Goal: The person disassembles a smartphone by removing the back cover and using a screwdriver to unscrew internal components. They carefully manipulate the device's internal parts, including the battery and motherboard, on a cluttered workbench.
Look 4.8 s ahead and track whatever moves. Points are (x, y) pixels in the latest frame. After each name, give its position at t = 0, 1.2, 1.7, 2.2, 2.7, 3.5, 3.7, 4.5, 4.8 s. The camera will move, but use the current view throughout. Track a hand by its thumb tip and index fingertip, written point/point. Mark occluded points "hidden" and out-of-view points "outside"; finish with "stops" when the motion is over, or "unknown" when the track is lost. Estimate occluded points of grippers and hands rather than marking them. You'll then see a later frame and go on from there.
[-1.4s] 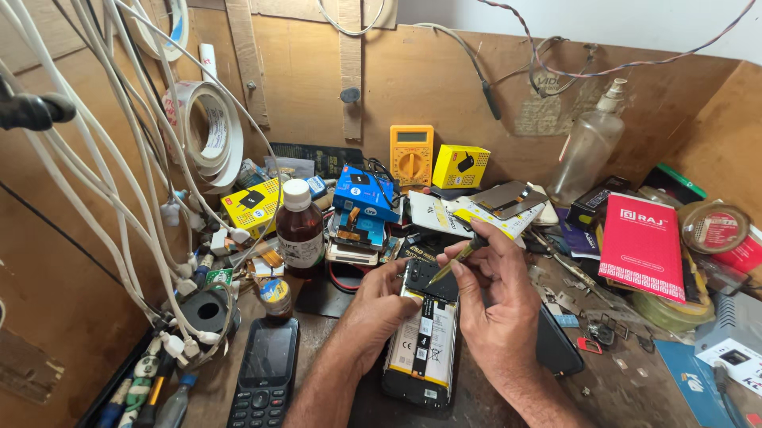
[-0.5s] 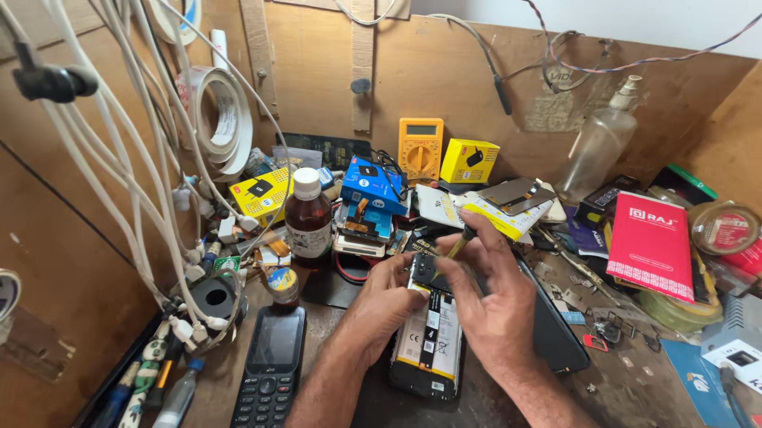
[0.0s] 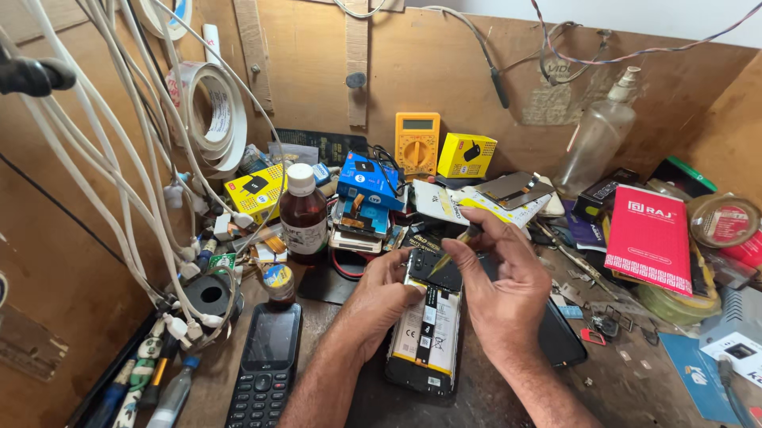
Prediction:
yellow precision screwdriver with black cap: (450, 252) (458, 246) (458, 245) (476, 241) (546, 247) (559, 262) (535, 249) (466, 235) (467, 234)
right hand: (448, 244)/(469, 205) (462, 245)/(482, 203) (436, 258)/(479, 200) (474, 243)/(512, 199) (540, 246)/(602, 197) (547, 262)/(551, 253) (524, 249)/(566, 205) (456, 235)/(487, 196) (456, 235)/(486, 188)

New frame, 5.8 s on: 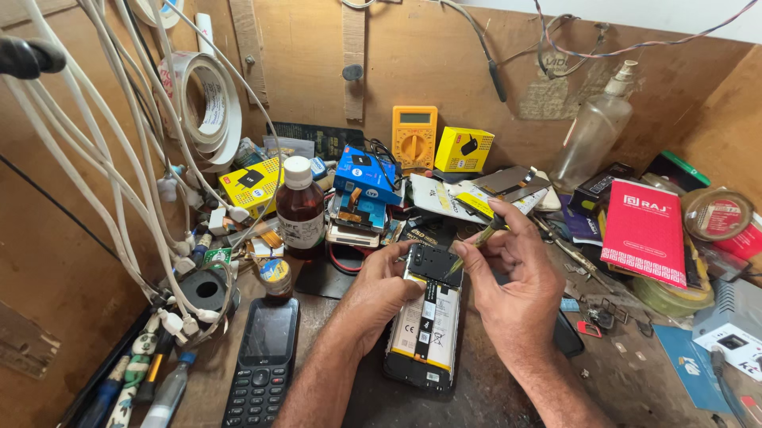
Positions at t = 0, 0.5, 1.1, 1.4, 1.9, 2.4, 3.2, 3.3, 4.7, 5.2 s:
yellow precision screwdriver with black cap: (475, 245) (457, 238) (442, 237) (434, 237) (431, 237) (433, 236) (428, 238) (430, 239) stops
left hand: (419, 292)/(419, 248) (425, 291)/(434, 251) (424, 290)/(437, 253) (422, 289)/(433, 254) (423, 289)/(433, 255) (423, 290)/(434, 254) (420, 291)/(434, 257) (424, 288)/(437, 257) (423, 284)/(421, 238) (423, 285)/(419, 239)
right hand: (461, 249)/(493, 201) (448, 238)/(487, 189) (429, 243)/(458, 197) (420, 245)/(447, 198) (419, 246)/(445, 195) (422, 249)/(444, 198) (413, 251)/(439, 196) (414, 246)/(441, 194) (415, 232)/(443, 188) (421, 231)/(443, 191)

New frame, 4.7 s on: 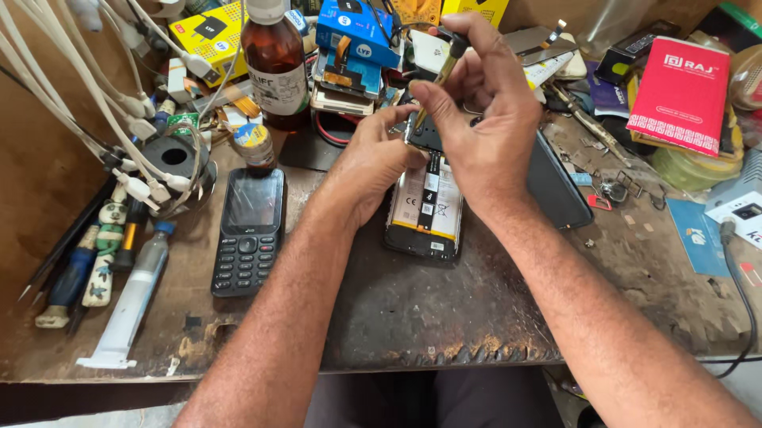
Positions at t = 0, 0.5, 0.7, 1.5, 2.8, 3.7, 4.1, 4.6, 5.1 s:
yellow precision screwdriver with black cap: (437, 83) (439, 90) (438, 75) (430, 70) (431, 74) (451, 62) (437, 105) (422, 113) (412, 112)
right hand: (416, 87)/(456, 17) (423, 85)/(455, 25) (422, 84)/(451, 17) (420, 66)/outside (418, 71)/(445, 0) (447, 69)/outside (418, 117)/(426, 110) (414, 129)/(425, 123) (409, 130)/(418, 122)

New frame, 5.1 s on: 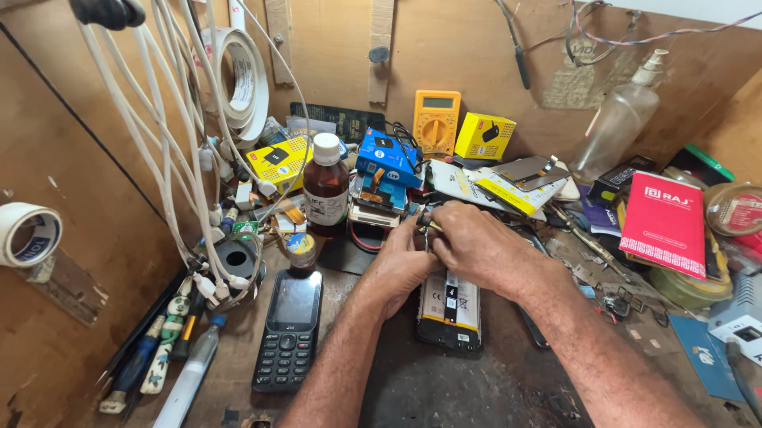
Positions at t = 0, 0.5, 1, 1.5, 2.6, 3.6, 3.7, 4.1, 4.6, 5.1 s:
yellow precision screwdriver with black cap: (436, 226) (438, 226) (543, 251) (534, 204) (512, 222) (508, 226) (508, 226) (506, 226) (503, 225) (508, 228)
right hand: (434, 241)/(441, 234) (438, 242)/(447, 233) (524, 259)/(537, 260) (525, 209)/(510, 211) (504, 221)/(534, 179) (497, 223)/(530, 184) (497, 223)/(529, 185) (493, 226)/(526, 189) (492, 227)/(518, 182) (496, 226)/(530, 190)

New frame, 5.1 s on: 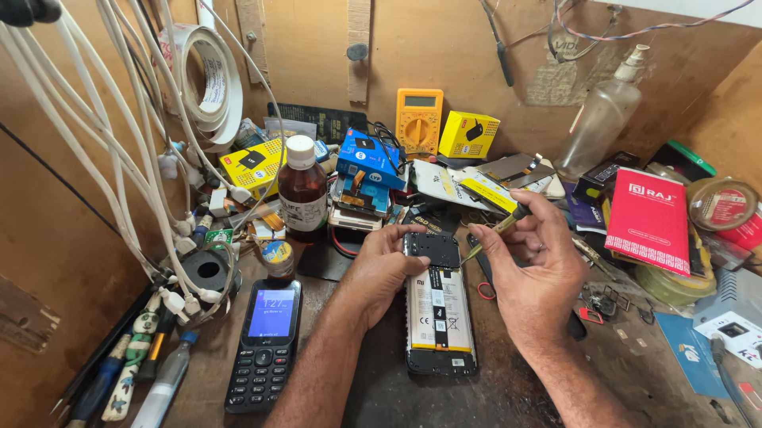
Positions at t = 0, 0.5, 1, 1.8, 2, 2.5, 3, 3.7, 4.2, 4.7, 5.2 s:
yellow precision screwdriver with black cap: (493, 233) (491, 234) (492, 233) (495, 226) (497, 228) (508, 220) (496, 211) (480, 209) (474, 208) (475, 207) (480, 211)
right hand: (481, 230)/(515, 193) (481, 232)/(510, 190) (486, 233)/(512, 186) (497, 225)/(523, 177) (493, 226)/(526, 172) (506, 218)/(544, 173) (495, 209)/(528, 166) (469, 210)/(498, 166) (465, 211)/(489, 160) (466, 206)/(492, 162) (482, 197)/(497, 160)

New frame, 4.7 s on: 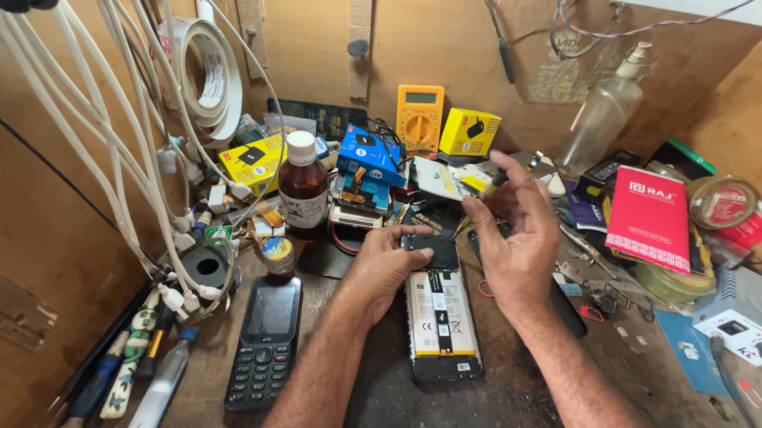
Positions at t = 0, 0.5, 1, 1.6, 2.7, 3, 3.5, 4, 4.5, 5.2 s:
yellow precision screwdriver with black cap: (477, 206) (481, 209) (484, 206) (488, 208) (498, 210) (487, 210) (468, 215) (482, 209) (474, 205) (478, 203)
right hand: (468, 204)/(495, 159) (483, 196)/(499, 158) (490, 201)/(509, 161) (495, 196)/(513, 157) (499, 208)/(540, 162) (483, 210)/(517, 166) (453, 218)/(481, 172) (478, 211)/(515, 164) (468, 208)/(504, 162) (474, 203)/(512, 158)

